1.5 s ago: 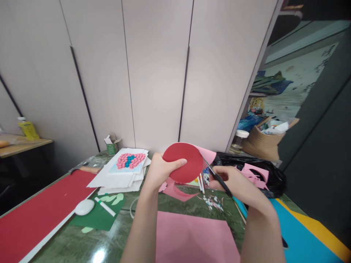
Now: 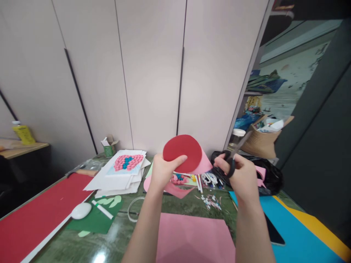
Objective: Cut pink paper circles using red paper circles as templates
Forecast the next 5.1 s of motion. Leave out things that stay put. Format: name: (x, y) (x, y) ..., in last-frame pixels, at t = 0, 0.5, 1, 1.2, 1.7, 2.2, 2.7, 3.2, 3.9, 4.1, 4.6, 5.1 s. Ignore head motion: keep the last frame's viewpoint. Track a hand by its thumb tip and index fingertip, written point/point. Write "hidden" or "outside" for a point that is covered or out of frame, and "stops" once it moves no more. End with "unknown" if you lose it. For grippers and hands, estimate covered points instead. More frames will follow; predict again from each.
red paper circle: (183, 153) (165, 145) (168, 146) (172, 147) (172, 147) (172, 148) (171, 148) (174, 149) (173, 151) stops
black-handled scissors: (229, 162) (197, 168) (199, 166) (201, 164) (201, 164) (201, 164) (201, 165) stops
pink paper offcut: (204, 164) (194, 147) (199, 148) (204, 151) (205, 151) (205, 151) (204, 152) (204, 155) (204, 157) (204, 157) (201, 161) (200, 160)
left hand: (185, 157)/(182, 155) (168, 147)/(163, 141) (172, 149)/(165, 141) (176, 149)/(173, 147) (176, 150)/(172, 147) (175, 151)/(171, 147) (174, 152)/(170, 147) (177, 153)/(174, 150) (175, 155)/(173, 151) stops
right hand: (214, 161)/(217, 164) (188, 178)/(199, 187) (191, 175)/(200, 187) (193, 172)/(200, 184) (193, 173)/(202, 183) (195, 174)/(204, 183) (196, 175)/(205, 182) (193, 173)/(202, 182) (195, 174)/(202, 182) (195, 173)/(205, 182) (193, 175)/(202, 184) (194, 174)/(206, 183)

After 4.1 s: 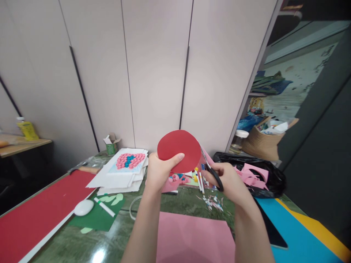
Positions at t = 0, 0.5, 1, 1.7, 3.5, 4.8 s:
red paper circle: (179, 151) (179, 153) (178, 153) (179, 154) (169, 146) (201, 158)
black-handled scissors: (209, 167) (209, 169) (209, 168) (206, 167) (247, 168) (235, 158)
pink paper offcut: (208, 158) (204, 161) (204, 160) (204, 158) (239, 174) hidden
left hand: (181, 155)/(179, 152) (181, 157)/(179, 153) (181, 157)/(178, 153) (181, 159)/(179, 154) (172, 149)/(167, 143) (186, 157)/(187, 155)
right hand: (201, 174)/(211, 183) (199, 176)/(209, 185) (200, 176)/(212, 185) (199, 174)/(209, 184) (256, 163)/(240, 166) (215, 161)/(217, 156)

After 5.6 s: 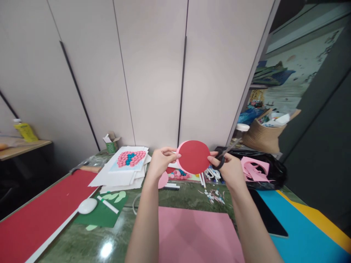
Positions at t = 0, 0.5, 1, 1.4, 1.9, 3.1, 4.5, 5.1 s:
red paper circle: (194, 157) (203, 151) (208, 168) (201, 186) stops
black-handled scissors: (224, 153) (230, 150) (229, 162) (226, 181) (265, 258) outside outside outside
pink paper circle: (180, 153) (166, 159) (162, 170) (158, 180) stops
pink paper sheet: (197, 237) (197, 237) (197, 237) (197, 237) (197, 237) (197, 237) outside outside
left hand: (181, 156)/(179, 153) (155, 158)/(155, 158) unknown
right hand: (209, 157)/(210, 154) (216, 153)/(217, 150) (219, 166)/(218, 165) (222, 183)/(222, 182) (258, 262)/(252, 249) outside outside outside/(233, 251)

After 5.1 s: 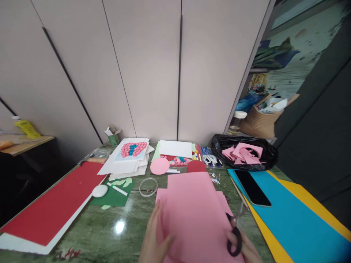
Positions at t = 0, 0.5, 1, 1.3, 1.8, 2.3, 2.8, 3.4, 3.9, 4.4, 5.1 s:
black-handled scissors: (236, 226) (230, 226) (216, 229) (212, 212) (209, 205) stops
pink paper sheet: (196, 218) (194, 219) (187, 219) (170, 208) (192, 166) (202, 150) (204, 156) (201, 161) (201, 164) stops
left hand: (170, 229)/(161, 204) (181, 222)/(185, 214) (177, 219)/(180, 212) (161, 207)/(162, 195) (184, 173)/(181, 164) (192, 142)/(191, 137) (195, 144)/(196, 142) (192, 141)/(192, 146) (192, 141)/(193, 147) stops
right hand: (226, 226)/(222, 215) (227, 223)/(207, 214) (212, 234)/(206, 232) (218, 222)/(216, 218) (205, 165)/(204, 147) (209, 142)/(213, 132) (223, 138)/(221, 132) stops

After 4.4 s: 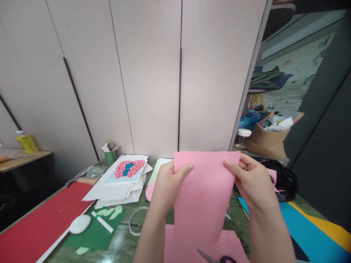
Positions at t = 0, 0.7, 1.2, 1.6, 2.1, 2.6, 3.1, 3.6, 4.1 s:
pink paper sheet: (203, 197) (203, 199) (203, 200) (203, 200) (203, 200) (199, 199) (197, 202) (195, 203) (194, 203)

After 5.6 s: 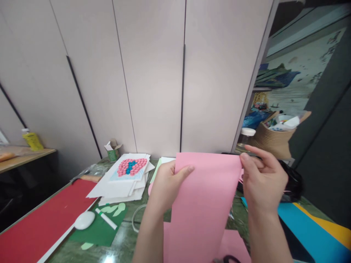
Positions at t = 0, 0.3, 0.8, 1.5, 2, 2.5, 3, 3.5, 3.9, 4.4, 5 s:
left hand: (193, 166)/(192, 174) (191, 164)/(190, 173) (190, 164)/(189, 172) (190, 162)/(189, 172) (190, 163)/(189, 173) (193, 165)/(191, 175) (192, 164)/(192, 173) (193, 163)/(192, 172) (193, 162)/(191, 172) stops
right hand: (242, 155)/(246, 147) (237, 157)/(237, 146) (227, 163)/(228, 167) (227, 163)/(228, 163) (229, 163)/(228, 162) (237, 159)/(237, 163) (232, 159)/(233, 161) (232, 160)/(231, 161) (227, 164)/(231, 169) (228, 164)/(229, 170) (227, 165)/(226, 165)

